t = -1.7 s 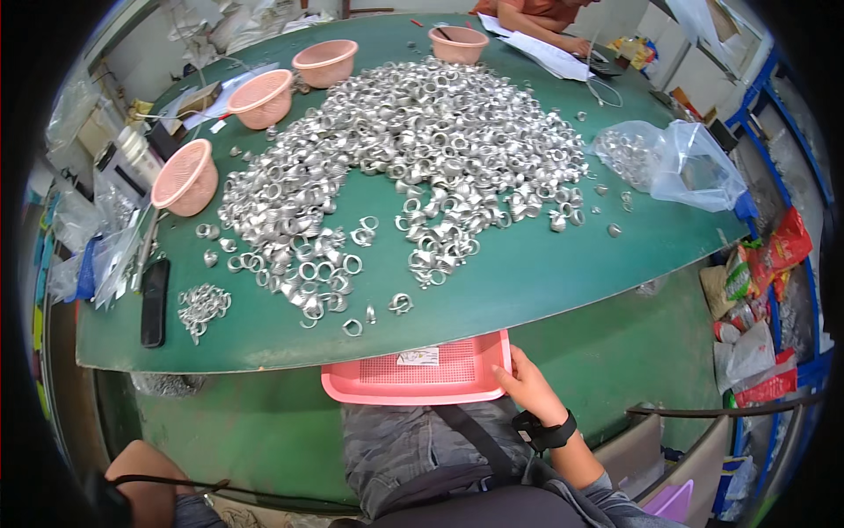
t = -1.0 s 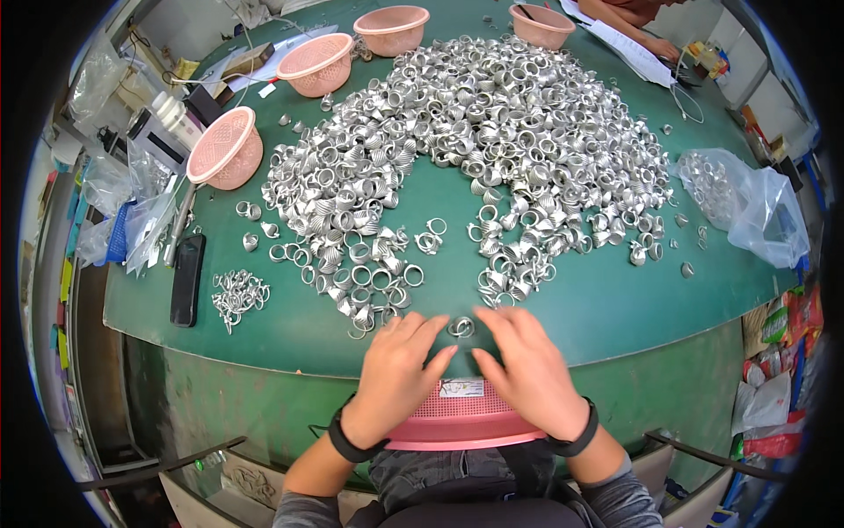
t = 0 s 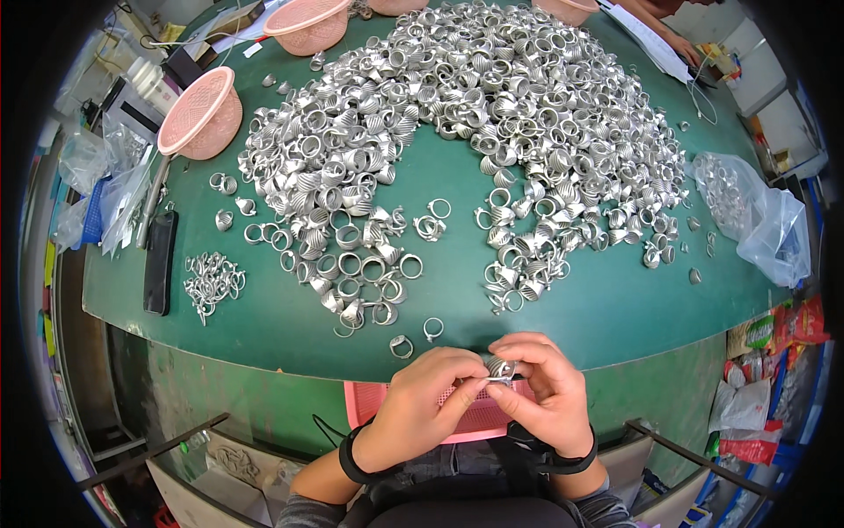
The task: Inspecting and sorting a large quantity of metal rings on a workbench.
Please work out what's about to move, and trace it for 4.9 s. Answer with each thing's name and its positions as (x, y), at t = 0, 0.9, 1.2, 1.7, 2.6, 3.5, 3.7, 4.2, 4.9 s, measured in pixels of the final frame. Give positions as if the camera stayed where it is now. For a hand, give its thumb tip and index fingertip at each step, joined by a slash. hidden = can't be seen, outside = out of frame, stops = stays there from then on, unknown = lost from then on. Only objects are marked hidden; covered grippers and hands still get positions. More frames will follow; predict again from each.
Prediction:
wide ribbed silver ring: (500, 370) (505, 379) (498, 376) (500, 382) (501, 387) (498, 389) (500, 391) (525, 371) hidden
thin silver ring: (491, 380) (493, 390) (480, 381) (482, 379) (481, 387) (479, 391) (482, 398) hidden hidden
left hand: (479, 383)/(478, 371) (473, 393)/(475, 385) (466, 386)/(466, 375) (467, 380)/(477, 357) (480, 403)/(474, 379) (469, 392)/(476, 380) (473, 396)/(482, 385) (498, 386)/(502, 371) (487, 398)/(485, 399)
right hand: (492, 388)/(500, 351) (489, 402)/(497, 362) (491, 399)/(497, 357) (486, 403)/(499, 364) (492, 400)/(504, 371) (495, 409)/(501, 374) (503, 408)/(507, 374) (531, 364)/(529, 348) (517, 343)/(514, 339)

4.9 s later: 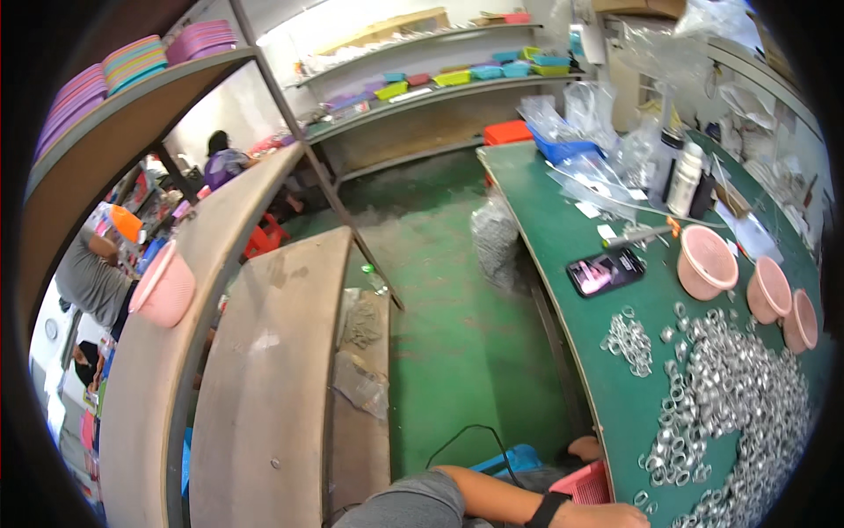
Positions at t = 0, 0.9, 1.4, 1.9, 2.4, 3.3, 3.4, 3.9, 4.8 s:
silver ring with flat face: (641, 499) (641, 499) (640, 496) (635, 496) (651, 488) (675, 527) hidden hidden hidden
thin silver ring with small knob: (651, 508) (651, 508) (651, 508) (642, 504) (642, 522) outside outside outside (637, 509)
left hand: outside (607, 331)/(606, 323) (623, 500)/(639, 490) (619, 495)/(635, 490) (627, 487)/(644, 483) (670, 513)/(673, 511) outside/(656, 522) (651, 523)/(661, 509) (635, 501)/(645, 509)
right hand: outside outside outside (630, 515)/(647, 504) outside outside outside outside outside/(647, 526)

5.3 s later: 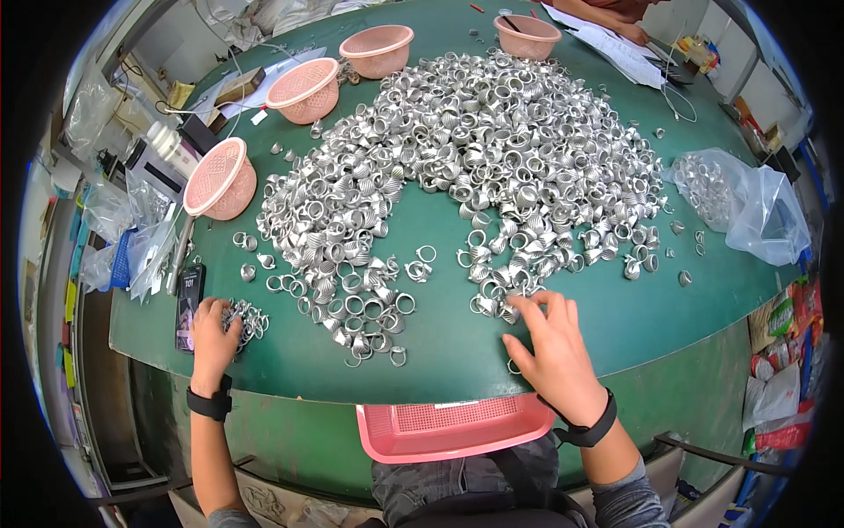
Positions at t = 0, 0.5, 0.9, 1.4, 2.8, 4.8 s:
wide ribbed silver ring: (509, 312) (528, 372) (536, 390) (534, 392) (493, 406) (517, 421)
thin ornamented silver ring: hidden hidden (522, 405) (519, 405) (485, 408) (503, 422)
left hand: (236, 322)/(228, 309) (510, 389)/(517, 353) (505, 398)/(506, 379) outside (486, 419)/(486, 391) unknown
right hand: (519, 335)/(525, 308) (539, 387)/(545, 376) (544, 390)/(540, 372) (526, 412)/(526, 374) (500, 408)/(501, 391) (525, 425)/(524, 406)

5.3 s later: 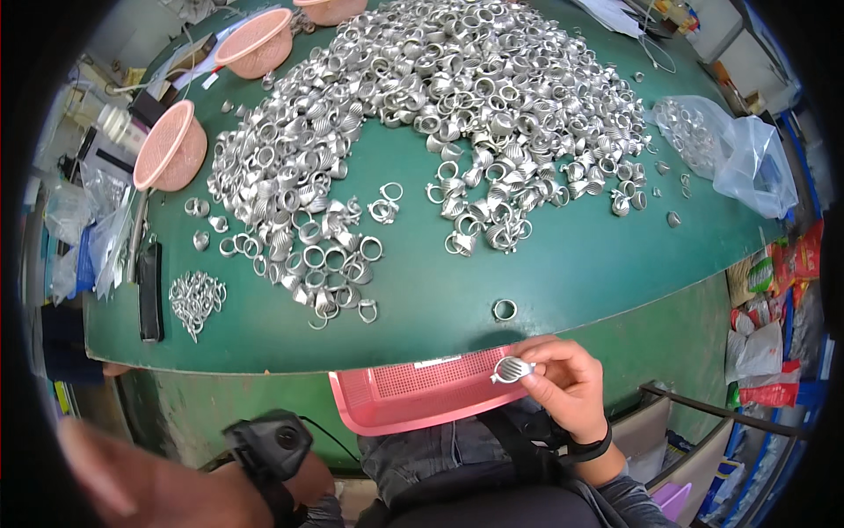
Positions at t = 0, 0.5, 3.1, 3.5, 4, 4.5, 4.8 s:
wide ribbed silver ring: (512, 370) (521, 362) hidden (410, 289) (372, 511) stops
right hand: (525, 379)/(526, 356) (529, 385)/(540, 357) (786, 391)/(801, 352) unknown

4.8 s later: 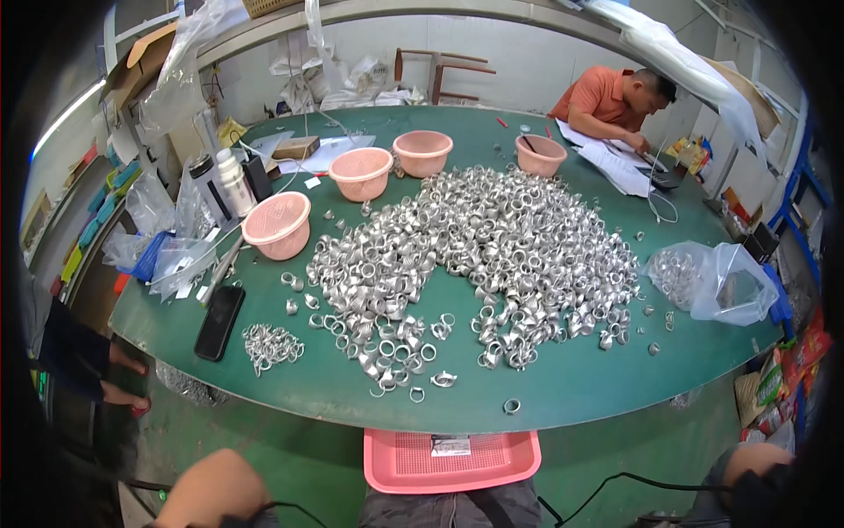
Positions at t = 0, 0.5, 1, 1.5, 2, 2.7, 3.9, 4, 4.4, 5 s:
wide ribbed silver ring: (444, 379) (444, 379) (444, 379) (418, 379) (463, 385) (462, 378) (442, 380) (441, 379) (444, 379) (475, 390)

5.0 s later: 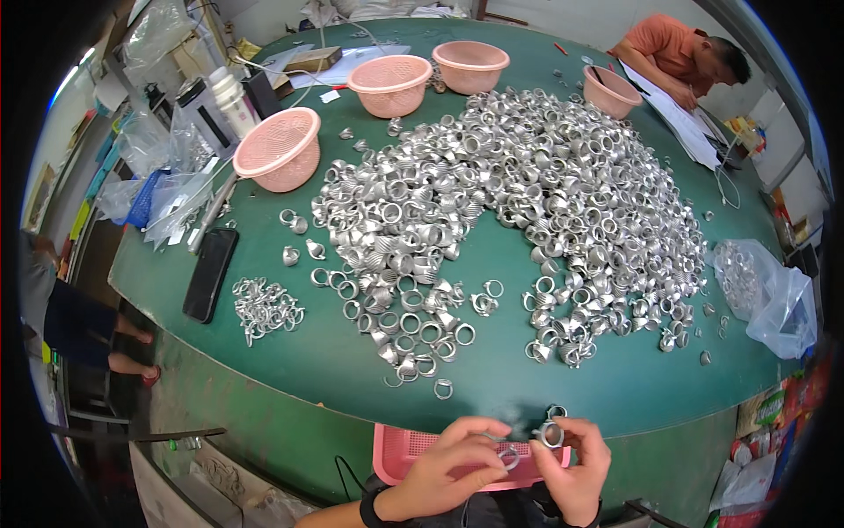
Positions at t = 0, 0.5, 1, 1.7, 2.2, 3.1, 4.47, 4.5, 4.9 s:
wide ribbed silver ring: (550, 434) (549, 436) (545, 435) (518, 440) (520, 436) (590, 422) (609, 399) stops
thin ornamented silver ring: (508, 458) (401, 419) (310, 369) (255, 292) (261, 299) hidden hidden hidden hidden
left hand: (502, 474)/(504, 462) (460, 400)/(445, 378) (300, 355)/(314, 346) (254, 292)/(259, 283) (264, 298)/(261, 288) (416, 390)/(422, 372) (493, 376)/(493, 352) (498, 377)/(502, 351) (533, 352)/(538, 350)
right hand: (537, 445)/(556, 424) (543, 442)/(552, 421) (542, 441)/(549, 421) (516, 448)/(521, 428) (519, 444)/(522, 426) (585, 432)/(594, 411) (601, 389)/(609, 364) (607, 382)/(616, 358) (606, 345)/(607, 339)

